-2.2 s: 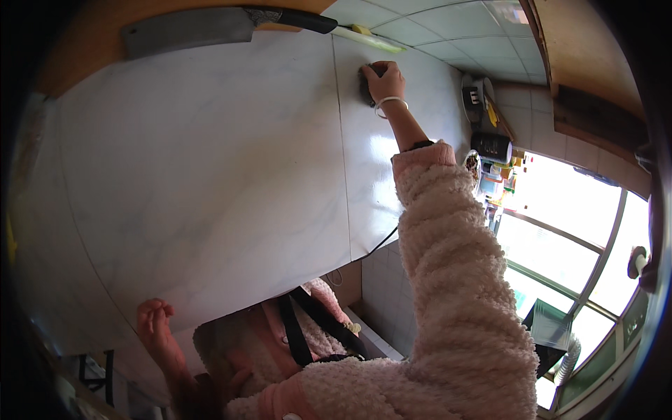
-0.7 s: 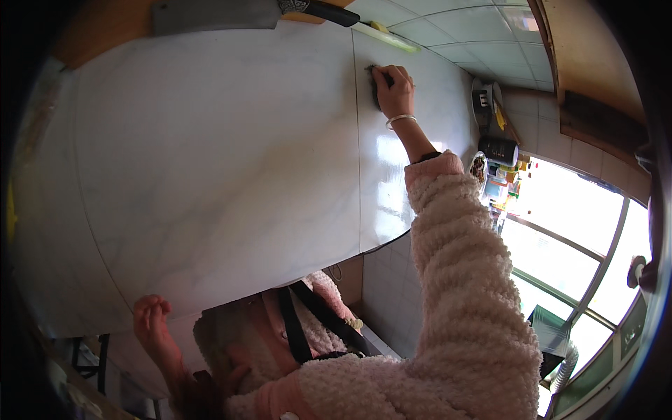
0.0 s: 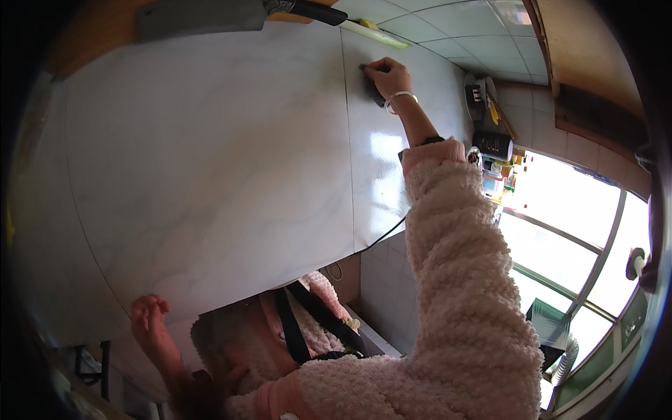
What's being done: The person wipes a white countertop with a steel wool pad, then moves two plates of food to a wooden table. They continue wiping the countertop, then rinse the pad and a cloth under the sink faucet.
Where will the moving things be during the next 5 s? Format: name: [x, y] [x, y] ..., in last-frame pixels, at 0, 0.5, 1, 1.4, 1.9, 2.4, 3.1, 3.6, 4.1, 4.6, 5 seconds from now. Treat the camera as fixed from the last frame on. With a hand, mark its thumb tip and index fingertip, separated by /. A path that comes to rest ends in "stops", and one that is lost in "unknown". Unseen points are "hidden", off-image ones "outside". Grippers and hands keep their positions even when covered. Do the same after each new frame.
steel wool pad: [373, 85] [375, 90] [372, 87] [369, 85] [366, 73] [374, 182] [364, 193] [400, 184] [430, 177] [455, 172] [455, 172]
white plate of brown stir-fry: hidden hidden hidden hidden hidden [442, 174] [442, 174] [443, 173] [477, 168] [441, 188] [415, 189]
patterned plate of green vegetables: [474, 159] [474, 159] [474, 159] [474, 159] [474, 159] [474, 159] [474, 159] [474, 159] [474, 159] [450, 158] [458, 163]
left hand: [152, 305]/[153, 299] [154, 312]/[153, 306] [153, 314]/[154, 309] [151, 313]/[151, 307] [155, 313]/[155, 308] [184, 257]/[189, 254] [332, 217]/[334, 197] [407, 181]/[404, 158] [439, 179]/[430, 153] [389, 215]/[377, 188] [368, 217]/[353, 195]
right hand: [366, 69]/[370, 69] [370, 72]/[372, 71] [366, 72]/[369, 71] [363, 71]/[366, 71] [365, 59]/[368, 59] [375, 173]/[377, 165] [350, 198]/[360, 184] [351, 209]/[351, 193] [411, 187]/[419, 168] [464, 184]/[461, 176] [458, 189]/[458, 182]

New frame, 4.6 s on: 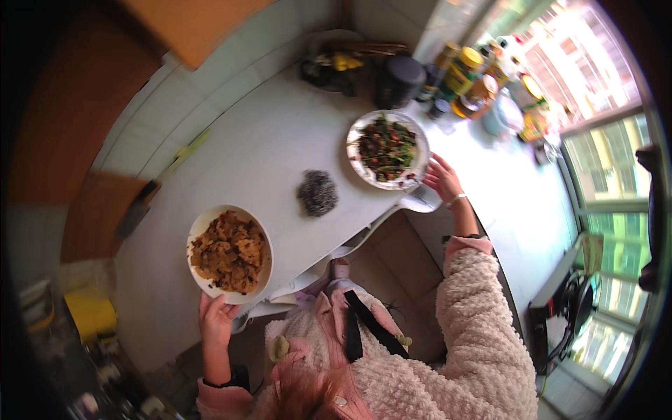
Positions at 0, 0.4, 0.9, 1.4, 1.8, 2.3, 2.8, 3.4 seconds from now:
white plate of brown stir-fry: [230, 254] [216, 269] [208, 276] [223, 283] [221, 308] [226, 316] [201, 330] hidden
patterned plate of green vegetables: [387, 149] [413, 143] [377, 92] [224, 141] [172, 250] [178, 285] [165, 275] hidden
left hand: [222, 297]/[213, 277] [229, 299]/[224, 284] [234, 296]/[224, 282] [264, 298]/[253, 302] [258, 312]/[251, 323] [259, 313]/[255, 326] [228, 334]/[224, 333] [300, 171]/[304, 178]
right hand: [432, 162]/[429, 154] [441, 171]/[440, 161] [416, 122]/[411, 107] [257, 126]/[245, 126] [190, 226]/[180, 230] [191, 266]/[180, 270] [195, 237]/[199, 240] [431, 81]/[427, 85]

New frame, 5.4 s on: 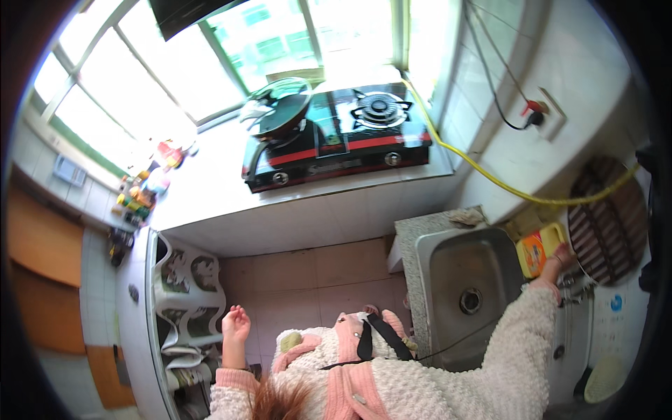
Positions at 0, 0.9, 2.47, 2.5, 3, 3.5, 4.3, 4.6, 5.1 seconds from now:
steel wool pad: [133, 293] [133, 293] [133, 293] [133, 293] [138, 291] [131, 295] [145, 237] [142, 266] [145, 248]
left hand: [236, 310]/[233, 305] [234, 313]/[231, 309] [166, 360]/[167, 358] [163, 357]/[164, 356] [144, 290]/[138, 285] [130, 298]/[129, 296] [147, 321]/[148, 318] [127, 280]/[124, 279] [131, 231]/[121, 243]
right hand: [575, 250]/[573, 246] [574, 240]/[569, 238] [143, 275]/[137, 268] [142, 278]/[135, 273] [152, 257]/[147, 245] [131, 295]/[134, 293] [148, 240]/[145, 232] [145, 273]/[141, 266] [150, 253]/[144, 242]

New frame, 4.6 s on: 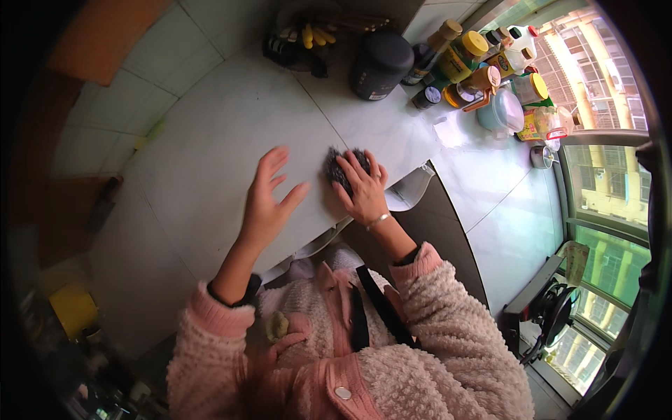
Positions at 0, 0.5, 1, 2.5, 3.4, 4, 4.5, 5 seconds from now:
steel wool pad: [348, 170] [394, 163] [360, 91] [257, 95] [205, 120] [251, 72] [274, 45] [232, 64]
black cylindrical canister: [380, 65] [379, 59] [253, 203] [210, 295] [178, 300] stops
left hand: [303, 188]/[283, 155] [399, 84]/[347, 55] [269, 232]/[250, 204] [237, 309]/[207, 296] [202, 313]/[183, 296] [204, 315]/[185, 300] stops
right hand: [337, 184]/[341, 158] [385, 173]/[404, 151] [360, 105]/[371, 86] [261, 102]/[264, 81] [219, 124]/[212, 112] [248, 86]/[254, 68] [273, 51]/[284, 38] [233, 76]/[230, 61]

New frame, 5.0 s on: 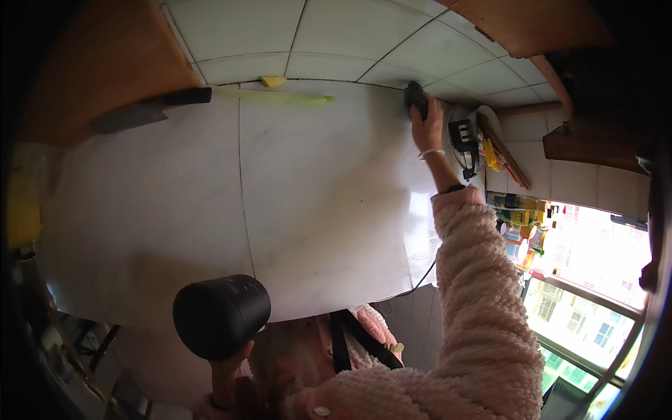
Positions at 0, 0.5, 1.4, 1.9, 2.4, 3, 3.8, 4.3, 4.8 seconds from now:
steel wool pad: [416, 101] [302, 276] [343, 154] [256, 107] [219, 164] [209, 239] [151, 171] [135, 156] [261, 263]
black cylindrical canister: [222, 315] [210, 315] [200, 316] [197, 320] [189, 324] [175, 332] [184, 337] [182, 346] [167, 350]
left hand: [252, 342]/[219, 312] [239, 334]/[215, 318] [227, 339]/[190, 319] [223, 340]/[190, 321] [214, 346]/[184, 325] [202, 342]/[168, 333] [208, 353]/[182, 337] [210, 360]/[182, 342] [190, 361]/[161, 358]
right hand: [405, 109]/[413, 95] [320, 285]/[305, 278] [349, 171]/[346, 155] [256, 123]/[260, 108] [234, 175]/[220, 157] [224, 250]/[212, 240] [161, 186]/[156, 170] [145, 169]/[146, 158] [278, 280]/[262, 267]

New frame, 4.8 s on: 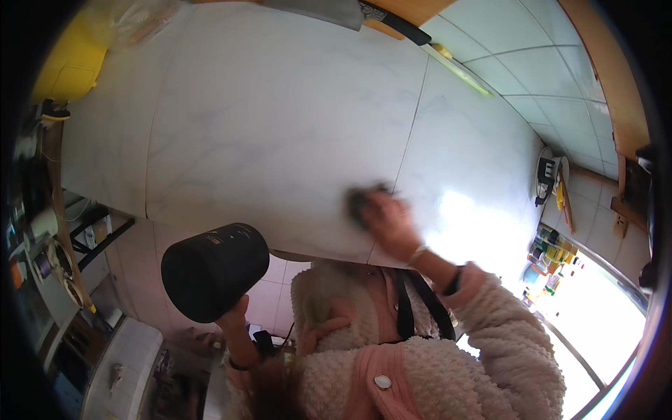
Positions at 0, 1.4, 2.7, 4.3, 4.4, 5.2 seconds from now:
steel wool pad: [366, 206] [361, 182] [352, 216] [417, 223] [437, 216] [439, 122]
black cylindrical canister: [215, 271] [227, 259] [189, 195] [198, 204] [198, 205] [222, 220]
left hand: [244, 291]/[200, 279] [248, 279]/[214, 265] [203, 231]/[196, 206] [220, 242]/[215, 219] [219, 244]/[215, 221] [240, 255]/[235, 231]
right hand: [376, 228]/[368, 211] [362, 223]/[362, 202] [356, 206]/[359, 200] [402, 219]/[402, 214] [445, 207]/[445, 205] [442, 106]/[442, 104]

